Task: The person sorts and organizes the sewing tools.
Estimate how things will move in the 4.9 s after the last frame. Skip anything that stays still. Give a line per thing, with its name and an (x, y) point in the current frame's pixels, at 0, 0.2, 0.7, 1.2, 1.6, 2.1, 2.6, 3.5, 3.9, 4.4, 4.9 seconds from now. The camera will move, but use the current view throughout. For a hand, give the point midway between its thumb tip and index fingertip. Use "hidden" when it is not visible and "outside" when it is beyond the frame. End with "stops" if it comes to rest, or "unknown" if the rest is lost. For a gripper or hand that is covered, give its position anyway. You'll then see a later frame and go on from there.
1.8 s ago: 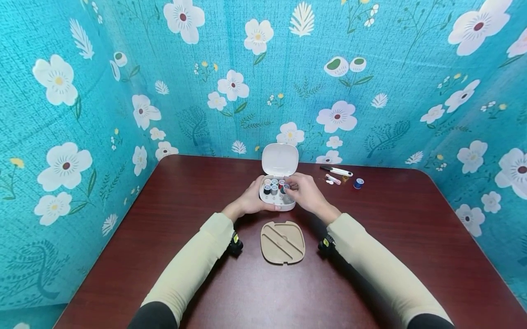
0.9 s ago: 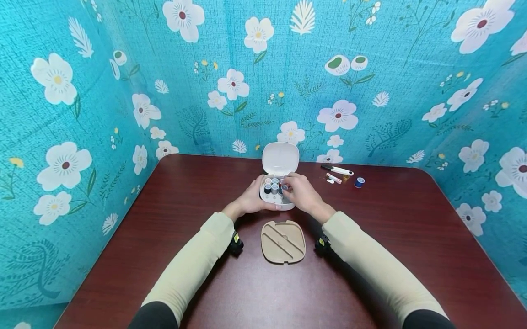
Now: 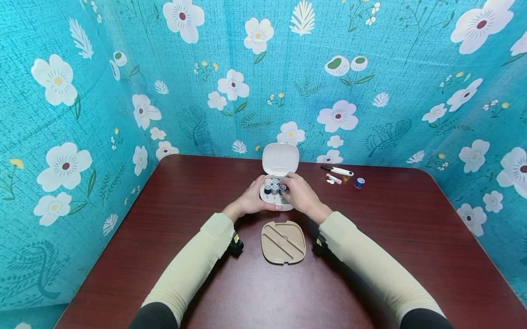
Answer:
right hand: (285, 188) (286, 188) (290, 187) (299, 189) (305, 190) (316, 190) (328, 187) (348, 190) (360, 189) (369, 186) (367, 180)

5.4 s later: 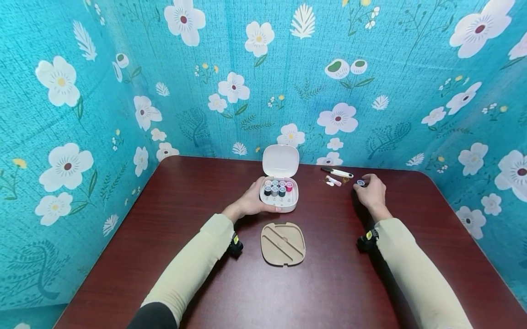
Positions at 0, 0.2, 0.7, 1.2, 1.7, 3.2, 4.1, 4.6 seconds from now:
blue thread spool: (361, 184) (357, 184) (346, 187) (339, 187) (334, 186) (313, 185) (303, 183) (298, 185)
right hand: (365, 181) (363, 181) (356, 182) (348, 182) (342, 183) (321, 180) (309, 180) (304, 183)

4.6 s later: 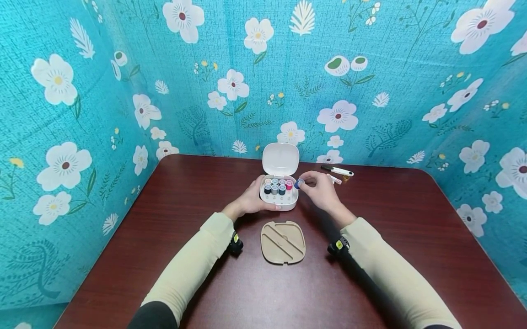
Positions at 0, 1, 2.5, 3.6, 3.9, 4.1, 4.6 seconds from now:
blue thread spool: (298, 184) (291, 186) stops
right hand: (304, 181) (294, 185) (291, 188) (294, 192) (291, 196) (290, 200) (284, 216)

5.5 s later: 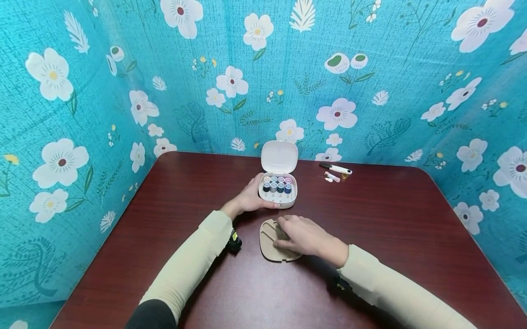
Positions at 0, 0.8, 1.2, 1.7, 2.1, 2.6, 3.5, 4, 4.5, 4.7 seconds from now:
beige divider tray: (281, 240) (281, 240) (281, 237) (285, 227) (286, 211) (285, 190) (280, 182) (278, 183) stops
right hand: (282, 239) (282, 239) (283, 235) (287, 226) (288, 208) (288, 186) (283, 180) (281, 180) stops

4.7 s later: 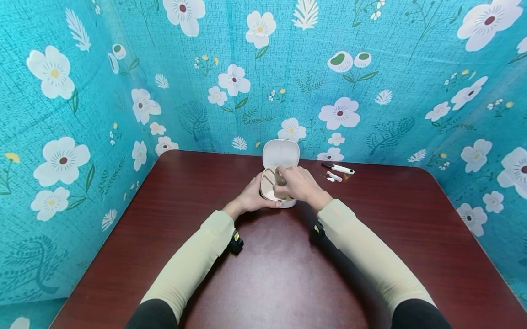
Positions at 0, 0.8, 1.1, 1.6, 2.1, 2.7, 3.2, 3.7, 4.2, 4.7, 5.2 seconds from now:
small white needle tube: (334, 176) (334, 176) (334, 176) (334, 176) (334, 176) (334, 176) (334, 176) (335, 175) (335, 177) (326, 175) (313, 174)
right hand: (281, 181) (280, 183) (282, 185) (285, 191) (297, 184) (327, 176) (340, 176) (342, 178) (342, 180) (334, 178) (323, 178)

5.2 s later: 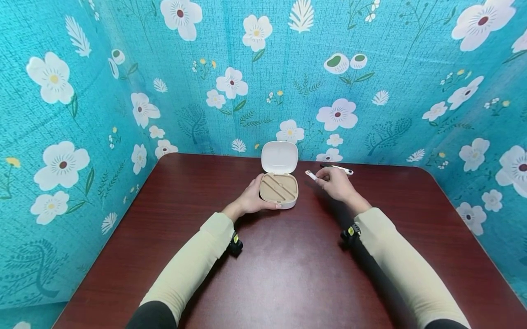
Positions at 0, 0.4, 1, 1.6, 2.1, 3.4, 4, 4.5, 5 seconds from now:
small white needle tube: (311, 175) (301, 176) (289, 176) stops
right hand: (321, 179) (310, 179) (299, 178) (293, 180) (296, 178) (324, 178) (332, 180) (331, 180) (328, 184)

